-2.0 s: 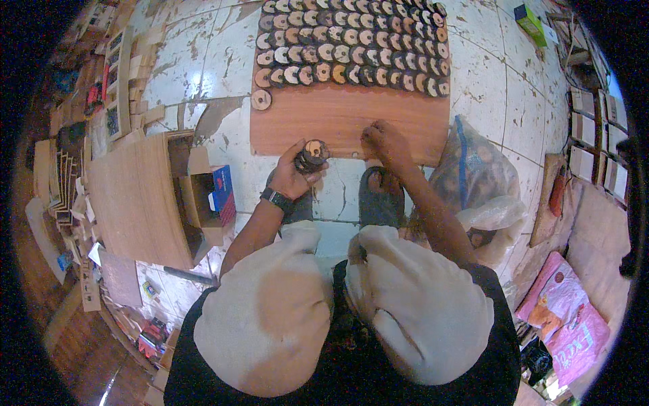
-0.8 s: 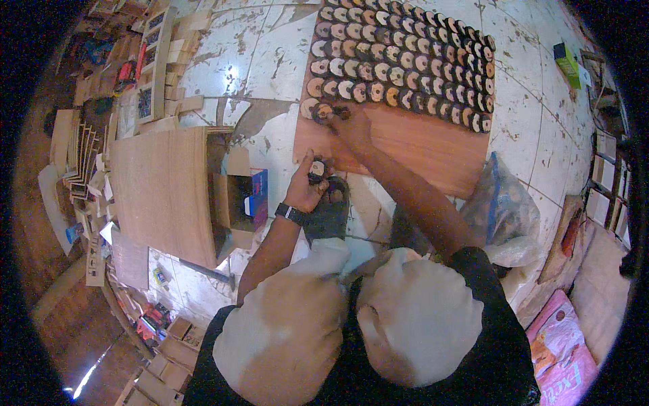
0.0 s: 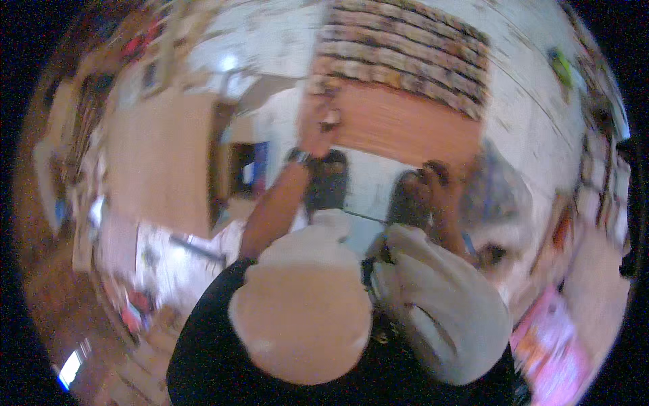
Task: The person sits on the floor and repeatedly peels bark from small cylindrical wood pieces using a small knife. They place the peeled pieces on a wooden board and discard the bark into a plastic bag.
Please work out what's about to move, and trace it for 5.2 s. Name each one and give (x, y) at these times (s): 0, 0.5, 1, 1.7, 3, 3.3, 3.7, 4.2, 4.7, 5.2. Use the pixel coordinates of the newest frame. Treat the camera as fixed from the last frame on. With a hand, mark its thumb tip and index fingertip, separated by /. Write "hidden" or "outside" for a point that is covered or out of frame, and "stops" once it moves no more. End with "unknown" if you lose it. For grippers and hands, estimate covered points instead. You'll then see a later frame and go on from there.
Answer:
short stack of wood discs: (330, 120) (349, 164) (342, 172) (356, 161) hidden hidden hidden hidden hidden hidden
left hand: (340, 129)/(336, 112) (351, 142)/(360, 155) (347, 153)/(356, 164) (357, 138)/(378, 145) (358, 170)/(368, 168) (347, 162)/(359, 167) (349, 163)/(359, 167) (351, 167)/(358, 171) (346, 169)/(354, 173) (339, 167)/(347, 171)
right hand: (426, 173)/(430, 165) (467, 255)/(475, 250) (457, 239)/(463, 237) (376, 185)/(377, 160) (242, 160)/(245, 156) (241, 203)/(244, 198) (259, 165)/(259, 145) (255, 159)/(259, 147) (257, 167)/(260, 160) (259, 168)/(260, 160)

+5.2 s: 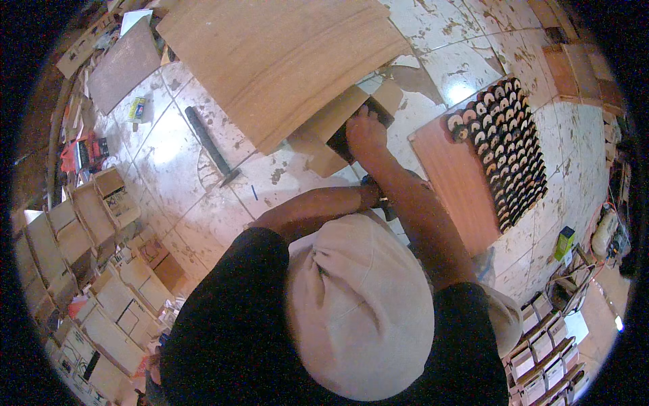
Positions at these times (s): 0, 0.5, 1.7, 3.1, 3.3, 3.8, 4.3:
handful of dark screws: hidden hidden (373, 123) (480, 222) stops
small blue cardboard box: (351, 128) (351, 128) (354, 136) (370, 131) stops
left hand: (414, 189)/(412, 196) (415, 190)/(412, 196) (435, 199)/(429, 203) (445, 172)/(447, 187) (442, 174)/(443, 186) (443, 177)/(443, 186) (431, 200)/(443, 173)
right hand: (351, 128)/(356, 122) (355, 130)/(357, 126) (370, 135)/(361, 123) (462, 212)/(462, 208) (466, 217)/(469, 212) (450, 207)/(449, 202) (453, 190)/(462, 187)

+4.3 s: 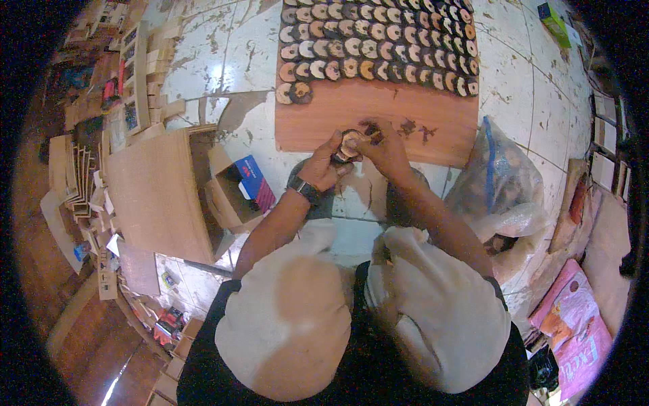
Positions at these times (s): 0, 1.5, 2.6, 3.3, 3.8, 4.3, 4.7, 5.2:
tan wood disc: (351, 143) (316, 93) stops
pale wood disc: hidden (336, 143) (334, 93) stops
short stack of wood discs: (344, 151) (332, 150) (326, 148) (337, 146) (343, 144) (345, 146) (353, 92) (353, 91)
left hand: (352, 163)/(343, 128) (319, 131)/(339, 131) (315, 132)/(331, 136) (322, 132)/(345, 135) (329, 133)/(347, 130) (330, 133)/(347, 131) (325, 133)/(348, 139) (325, 138)/(343, 139)
right hand: (354, 136)/(363, 120) (357, 135)/(353, 131) (346, 96)/(349, 88) (413, 124)/(417, 118) (352, 153)/(351, 142) (347, 143)/(348, 127) (357, 94)/(361, 88) (437, 146)/(441, 136)

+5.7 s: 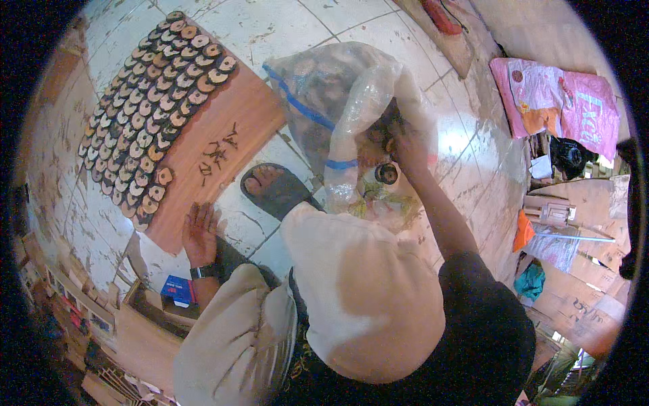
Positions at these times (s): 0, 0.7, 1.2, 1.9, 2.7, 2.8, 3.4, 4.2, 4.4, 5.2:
tall stack of bark-edged wood discs: hidden hidden hidden (379, 187) (347, 194) (348, 195) (349, 142) (211, 234) (209, 236) (213, 239)
left hand: (186, 216)/(197, 203) (183, 220)/(192, 208) (182, 220)/(190, 208) (184, 220)/(191, 207) (183, 219)/(190, 207) (182, 219)/(189, 207) (196, 192)/(215, 179) (190, 217)/(212, 204) (185, 226)/(211, 205) (184, 224)/(217, 196)
right hand: (396, 144)/(397, 122) (384, 178)/(382, 166) (386, 174)/(375, 157) (376, 188)/(383, 185) (343, 218)/(346, 189) (343, 220)/(347, 191) (340, 172)/(350, 121) (225, 228)/(198, 199) (214, 213)/(197, 186) (214, 203)/(206, 181)

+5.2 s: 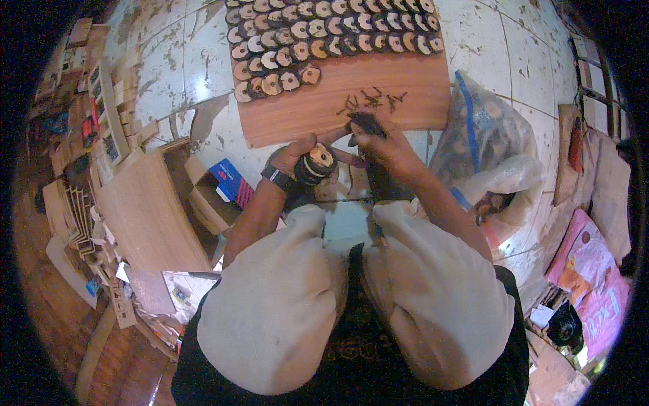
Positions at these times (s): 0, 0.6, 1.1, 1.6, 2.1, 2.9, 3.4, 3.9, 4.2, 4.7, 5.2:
tall stack of bark-edged wood discs: (315, 165) (315, 167) (328, 146) (336, 141) (339, 146) (333, 153) (337, 142) (321, 145) (321, 140) stops
left hand: (305, 132)/(346, 133) (307, 131)/(350, 135) (309, 117)/(335, 123) (321, 119)/(345, 124) (334, 129)/(348, 128) (334, 130)/(345, 131) (325, 122)/(350, 126) (309, 124)/(330, 123) (299, 125)/(325, 113) (309, 124)/(331, 116) (307, 123)/(329, 116)
right hand: (355, 141)/(354, 115) (361, 135)/(363, 110) (341, 162)/(340, 133) (351, 139)/(356, 111) (362, 131)/(356, 121) (356, 151)/(350, 122) (354, 136)/(360, 111) (326, 161)/(320, 124) (369, 103)/(374, 79) (408, 100)/(412, 95) (407, 100)/(407, 96)

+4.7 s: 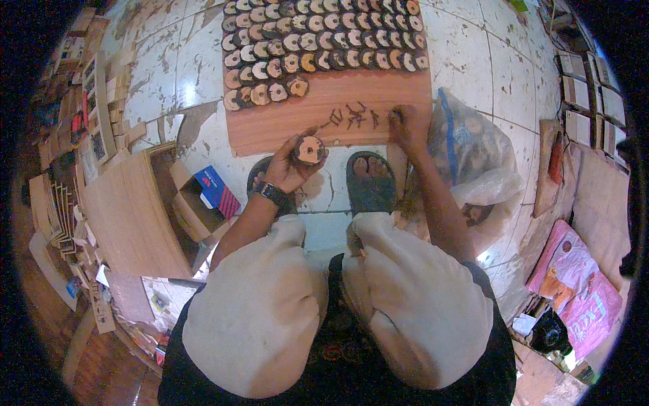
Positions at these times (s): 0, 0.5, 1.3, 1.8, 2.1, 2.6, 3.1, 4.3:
pinkish wood disc: (310, 149) (310, 146) (314, 146) (311, 86) stops
yellowish wood disc: hidden hidden hidden (305, 148) (303, 150) (301, 144) (304, 142) (327, 82)
left hand: (294, 135)/(315, 129) (292, 135)/(314, 128) (301, 139)/(302, 125) (287, 142)/(294, 133) (287, 144)/(294, 136) (282, 137)/(293, 130) (287, 136)/(296, 125) (288, 139)/(296, 134)
right hand: (391, 116)/(395, 111) (390, 115)/(390, 111) (322, 148)/(325, 131) (319, 87)/(323, 80) (332, 87)/(336, 79) (366, 109)/(370, 104) (311, 149)/(311, 140) (344, 87)/(348, 79)

